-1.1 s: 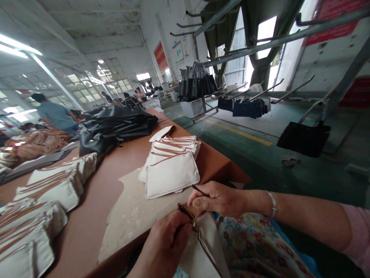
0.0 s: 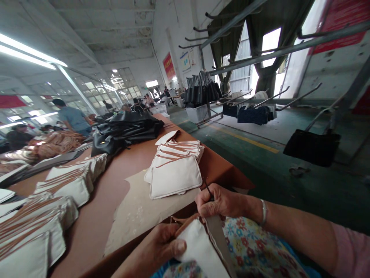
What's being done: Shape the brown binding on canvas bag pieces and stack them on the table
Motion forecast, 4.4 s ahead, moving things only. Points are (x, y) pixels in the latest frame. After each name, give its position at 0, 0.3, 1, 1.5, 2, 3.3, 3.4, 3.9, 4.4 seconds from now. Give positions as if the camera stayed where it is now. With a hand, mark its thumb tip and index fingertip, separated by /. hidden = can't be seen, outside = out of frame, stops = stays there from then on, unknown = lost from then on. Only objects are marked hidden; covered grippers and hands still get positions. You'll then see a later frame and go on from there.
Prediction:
thin dark metal tool: (208, 189) (196, 187) (209, 182) (197, 199) (199, 199) (202, 223) (202, 222) (201, 199) (200, 194)
cream bag piece with brown binding: (202, 246) (197, 253) (193, 242) (199, 252) (202, 246) (203, 242) (203, 241) (217, 248) (206, 243)
left hand: (187, 241)/(186, 256) (193, 229)/(186, 244) (165, 243)/(165, 243) (198, 235)/(198, 241) (196, 224)/(192, 231) (196, 224)/(195, 230) (196, 223)/(196, 229) (208, 233)/(206, 241) (199, 218)/(199, 229)
right hand: (200, 213)/(204, 219) (193, 212)/(187, 201) (202, 196)/(203, 196) (196, 233)/(192, 219) (197, 218)/(197, 219) (214, 226)/(219, 233) (217, 231)/(220, 234) (207, 201)/(214, 220) (205, 218)/(196, 214)

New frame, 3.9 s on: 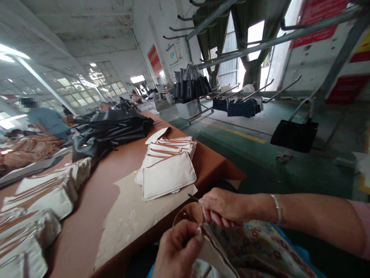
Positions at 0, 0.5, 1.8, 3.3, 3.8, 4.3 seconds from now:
thin dark metal tool: (195, 198) (193, 193) (207, 207) (178, 191) (133, 160) (162, 135)
cream bag piece with brown binding: (213, 249) (201, 246) (198, 249) (186, 235) (142, 203) (168, 177)
left hand: (203, 234)/(202, 242) (193, 219)/(194, 230) (192, 211)/(203, 222) (176, 223)/(175, 240) unknown
right hand: (201, 200)/(209, 219) (199, 219)/(190, 215) (198, 221)/(197, 225) (179, 222)/(172, 199) (132, 179)/(137, 173) (165, 137)/(166, 138)

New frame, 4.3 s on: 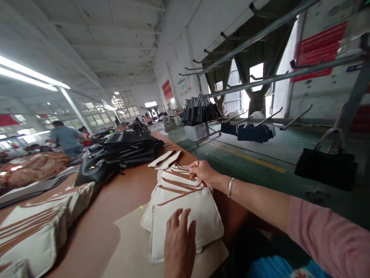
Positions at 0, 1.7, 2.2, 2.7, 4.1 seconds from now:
thin dark metal tool: (186, 166) hidden hidden hidden outside
cream bag piece with brown binding: (188, 222) (180, 227) stops

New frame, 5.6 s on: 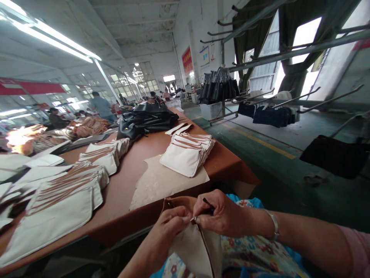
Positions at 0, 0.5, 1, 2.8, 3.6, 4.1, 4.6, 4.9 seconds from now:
thin dark metal tool: (208, 204) (212, 213) (203, 200) (206, 173) (192, 195) (194, 193) (194, 193) (200, 194)
cream bag piece with brown binding: (198, 247) (199, 249) (209, 247) (188, 236) (186, 239) (186, 235) (192, 234) (189, 232)
left hand: (192, 220)/(192, 229) (198, 225)/(197, 242) (204, 229)/(194, 242) (162, 220)/(161, 227) (185, 220)/(182, 225) (184, 215)/(185, 223) (182, 212)/(184, 215) (180, 197)/(185, 216)
right hand: (200, 222)/(198, 225) (210, 231)/(202, 222) (204, 226)/(210, 227) (200, 194)/(201, 193) (185, 217)/(187, 216) (187, 212)/(190, 214) (192, 209)/(190, 208) (190, 207)/(190, 211)

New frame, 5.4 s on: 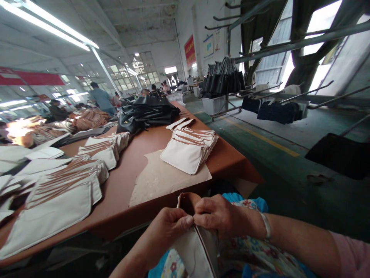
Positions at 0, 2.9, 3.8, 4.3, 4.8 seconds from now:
thin dark metal tool: (218, 241) hidden hidden (192, 147) (184, 148)
cream bag piece with brown binding: (197, 247) (177, 156) (181, 146) (176, 158) (173, 164)
cream bag piece with brown binding: (49, 217) hidden (158, 181) (147, 208) (128, 256)
left hand: (195, 218)/(191, 233) (177, 171)/(180, 161) (152, 163)/(152, 168) unknown
right hand: (202, 226)/(197, 228) (191, 154)/(189, 154) (194, 153)/(194, 150) (193, 154)/(194, 151) (185, 157)/(184, 152)

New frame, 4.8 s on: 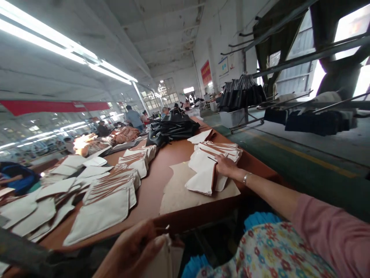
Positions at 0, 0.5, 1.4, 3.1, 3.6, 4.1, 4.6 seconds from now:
thin dark metal tool: (212, 159) (219, 197) (226, 189) hidden (261, 241) (237, 206) (231, 198)
cream bag piece with brown binding: (165, 259) (218, 246) (238, 233) (235, 247) (239, 251) stops
left hand: (168, 240)/(153, 256) (211, 224)/(198, 231) (231, 210)/(227, 217) (218, 209)/(220, 226) (235, 228)/(221, 240) (234, 228)/(220, 240) (216, 210)/(219, 225)
right hand: (213, 167)/(212, 163) (218, 227)/(213, 219) (229, 211)/(227, 208) (235, 226)/(232, 230) (243, 233)/(234, 226) (234, 231)/(236, 233) (228, 221)/(227, 226)

